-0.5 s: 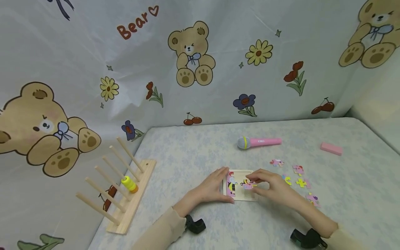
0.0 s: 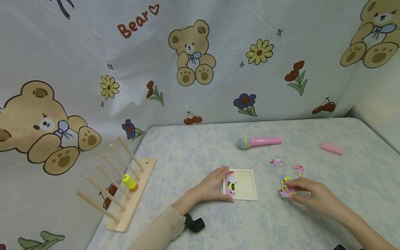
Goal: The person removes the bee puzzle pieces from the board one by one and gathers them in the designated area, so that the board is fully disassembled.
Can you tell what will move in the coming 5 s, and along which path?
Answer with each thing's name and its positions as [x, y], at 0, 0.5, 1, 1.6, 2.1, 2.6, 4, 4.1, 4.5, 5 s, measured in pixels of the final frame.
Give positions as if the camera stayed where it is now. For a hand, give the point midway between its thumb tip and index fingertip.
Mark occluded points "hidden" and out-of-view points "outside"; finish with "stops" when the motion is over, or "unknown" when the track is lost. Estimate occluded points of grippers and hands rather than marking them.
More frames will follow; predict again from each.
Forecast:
pink corner puzzle piece with red flower: [231, 174] [231, 174] [231, 174] [230, 175] [229, 176] [228, 176] [261, 158] [261, 160] stops
right hand: [290, 193] [291, 193] [244, 172] [234, 176] [233, 178] [233, 177] [265, 159] [266, 160] [264, 164] [243, 171]

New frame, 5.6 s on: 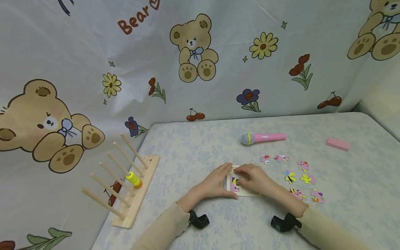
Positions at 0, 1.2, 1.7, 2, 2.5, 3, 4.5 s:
pink puzzle piece with black and yellow patch: [235, 178] [235, 178] [234, 178] [235, 177] [269, 171] [271, 175] [271, 176]
right hand: [239, 177] [237, 179] [237, 179] [239, 178] [272, 171] [273, 174] [236, 188]

